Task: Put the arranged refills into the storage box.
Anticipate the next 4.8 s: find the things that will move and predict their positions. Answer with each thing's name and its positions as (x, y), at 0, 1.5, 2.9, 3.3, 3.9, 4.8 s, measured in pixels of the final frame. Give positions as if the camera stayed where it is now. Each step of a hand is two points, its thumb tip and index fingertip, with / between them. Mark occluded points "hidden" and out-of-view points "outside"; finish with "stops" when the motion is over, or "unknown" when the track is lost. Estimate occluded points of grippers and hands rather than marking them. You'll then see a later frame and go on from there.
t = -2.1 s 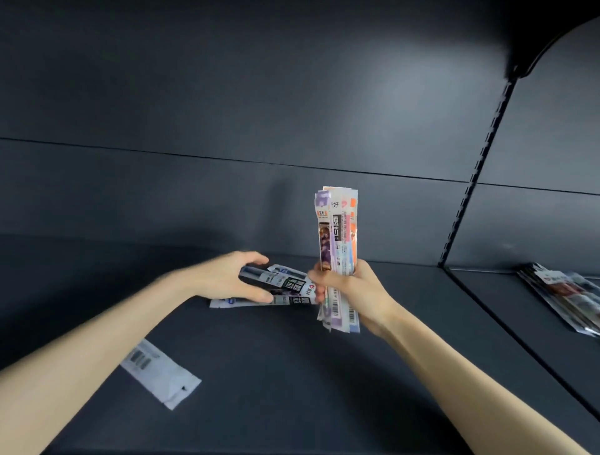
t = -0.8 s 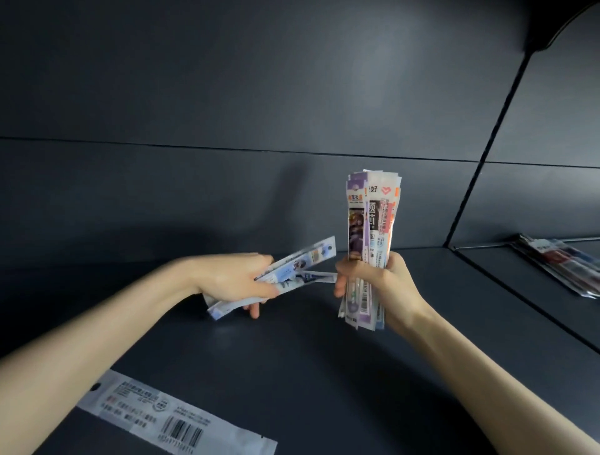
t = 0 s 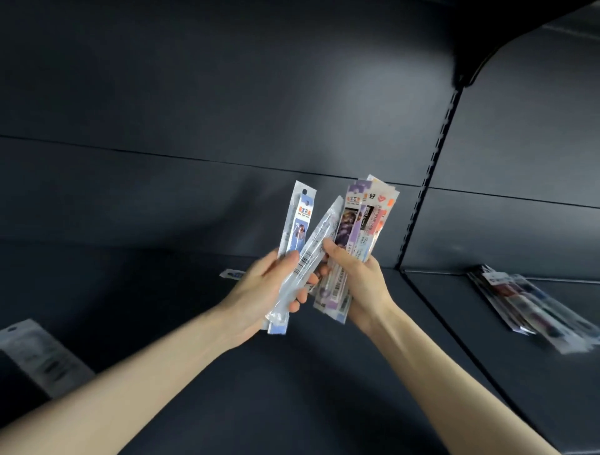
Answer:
bundle of pen refill packets: (357, 246) (346, 257) (333, 266) (330, 273) (251, 270) (122, 264)
small bunch of blue and white refill packets: (298, 258) (318, 274) hidden hidden hidden hidden
white refill packet with black label: (236, 275) (236, 275) (279, 289) (269, 296) (201, 277) (44, 273)
white refill packet with black label and barcode: (49, 364) (49, 364) (49, 364) (49, 364) (49, 364) (20, 273)
left hand: (300, 251)/(314, 253) (307, 280)/(297, 265) (265, 283)/(261, 280) (255, 298)/(249, 296) (204, 303)/(201, 296) (37, 269)/(37, 267)
right hand: (322, 242)/(319, 249) (313, 267)/(311, 256) (305, 285)/(309, 283) (295, 283)/(306, 287) (206, 278)/(200, 266) (87, 275)/(94, 272)

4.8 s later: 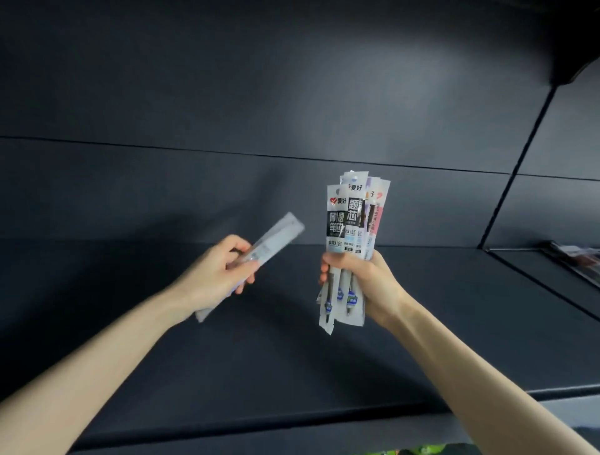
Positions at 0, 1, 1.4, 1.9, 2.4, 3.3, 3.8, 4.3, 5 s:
bundle of pen refill packets: (352, 250) (325, 230) (318, 239) (311, 242) (282, 245) (302, 253) (586, 309) outside outside
white refill packet with black label: (333, 258) (307, 236) (301, 247) (296, 249) hidden hidden hidden hidden hidden
white refill packet with black label and barcode: (251, 264) (255, 268) (247, 250) (253, 229) (269, 243) (293, 251) (580, 305) outside hidden
left hand: (261, 260)/(256, 258) (269, 265)/(272, 267) (225, 243)/(222, 227) (269, 224)/(264, 214) (309, 221)/(306, 212) (334, 242)/(332, 234) outside outside outside/(592, 242)
right hand: (323, 260)/(324, 258) (300, 240)/(303, 233) (290, 255)/(294, 238) (283, 254)/(281, 246) (264, 279)/(254, 260) (279, 287)/(277, 278) (554, 336)/(549, 328) outside outside

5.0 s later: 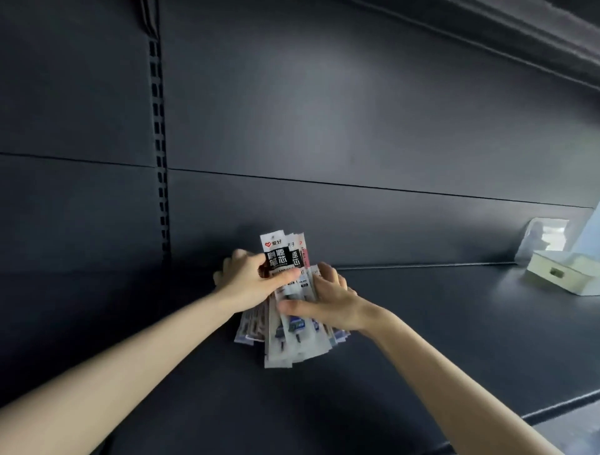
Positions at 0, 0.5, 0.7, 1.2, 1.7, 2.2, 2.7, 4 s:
bundle of pen refill packets: (292, 298) (295, 302) (301, 301) (299, 292) (313, 275) (314, 264) (311, 271) outside
stack of assorted refill packets: (255, 324) (280, 315) (291, 308) (290, 292) (304, 275) (304, 262) (301, 268) outside
left hand: (304, 272)/(279, 265) (309, 276)/(257, 259) (327, 277)/(297, 274) (320, 274)/(323, 270) (339, 284)/(325, 248) (340, 279)/(325, 247) (336, 285)/(325, 260) outside
right hand: (273, 306)/(291, 278) (289, 315)/(304, 266) (294, 317)/(298, 282) (293, 320)/(293, 262) (301, 320)/(307, 260) (292, 311)/(300, 253) (292, 317)/(290, 270) outside

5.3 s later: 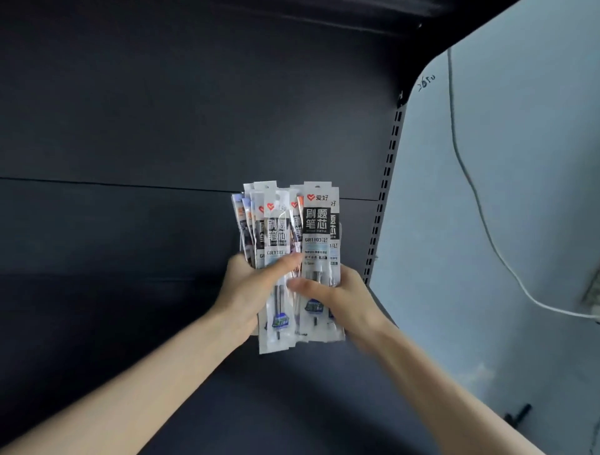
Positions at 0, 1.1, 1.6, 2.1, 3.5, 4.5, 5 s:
bundle of pen refill packets: (295, 266) (301, 235) (292, 277) (293, 288) (258, 285) stops
stack of assorted refill packets: (267, 267) (230, 259) (222, 294) (228, 282) (266, 243) (267, 241) (290, 268)
left hand: (302, 256)/(294, 246) (255, 250)/(252, 244) (257, 276)/(258, 274) (254, 273)/(255, 271) (284, 216)/(281, 217) (287, 214)/(287, 210) (273, 252)/(262, 225)
right hand: (292, 281)/(291, 271) (294, 261)/(294, 247) (300, 302)/(289, 291) (287, 280)/(285, 278) (283, 235)/(276, 268) (266, 276)/(259, 253) (308, 296)/(295, 283)

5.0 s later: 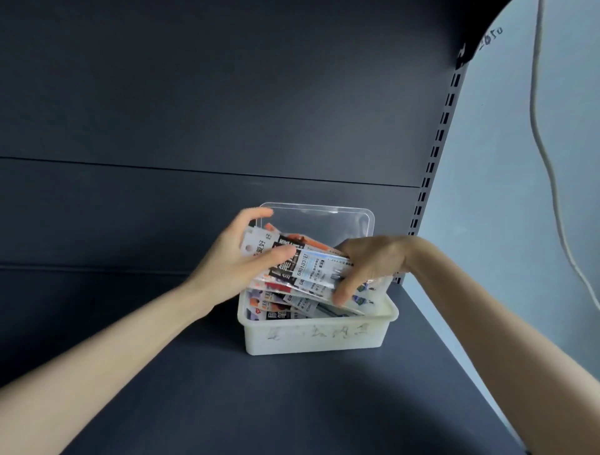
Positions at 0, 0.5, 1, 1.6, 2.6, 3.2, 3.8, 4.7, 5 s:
bundle of pen refill packets: (300, 307) (307, 296) (312, 296) (315, 296) (314, 291) (314, 289) (310, 279) stops
stack of assorted refill packets: (314, 269) (307, 290) (313, 293) (316, 296) (314, 294) (314, 293) (310, 284) stops
clear plastic lid: (317, 228) (317, 228) (317, 228) (317, 228) (317, 228) (317, 228) (315, 233) (317, 281) (311, 272)
left hand: (295, 251)/(282, 216) (290, 264)/(274, 232) (303, 279)/(307, 266) (302, 288)/(304, 276) (299, 277)/(300, 265) (292, 273)/(274, 292) (273, 230)/(260, 218) (292, 264)/(290, 264) (287, 262)/(285, 262)
right hand: (336, 305)/(320, 287) (319, 302)/(309, 273) (326, 285)/(309, 273) (325, 284)/(312, 285) (333, 287)/(323, 277) (332, 283)/(326, 272) (348, 248)/(372, 226) (357, 282)/(359, 274) (348, 274)/(351, 259)

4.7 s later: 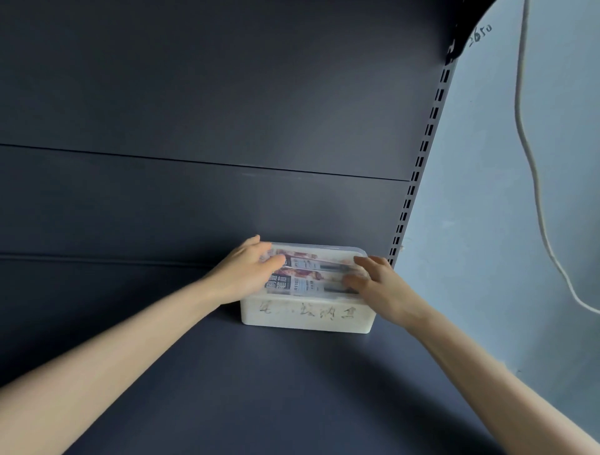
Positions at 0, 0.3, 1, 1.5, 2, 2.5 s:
left hand: (284, 254)/(282, 255) (278, 253)/(277, 253) (280, 253)/(264, 234) (276, 244)/(272, 244) (275, 242)/(274, 237) (254, 236)/(259, 232)
right hand: (347, 272)/(349, 265) (338, 264)/(341, 250) (325, 263)/(333, 245) (323, 263)/(330, 247) (323, 265)/(328, 243) (342, 250)/(335, 240)

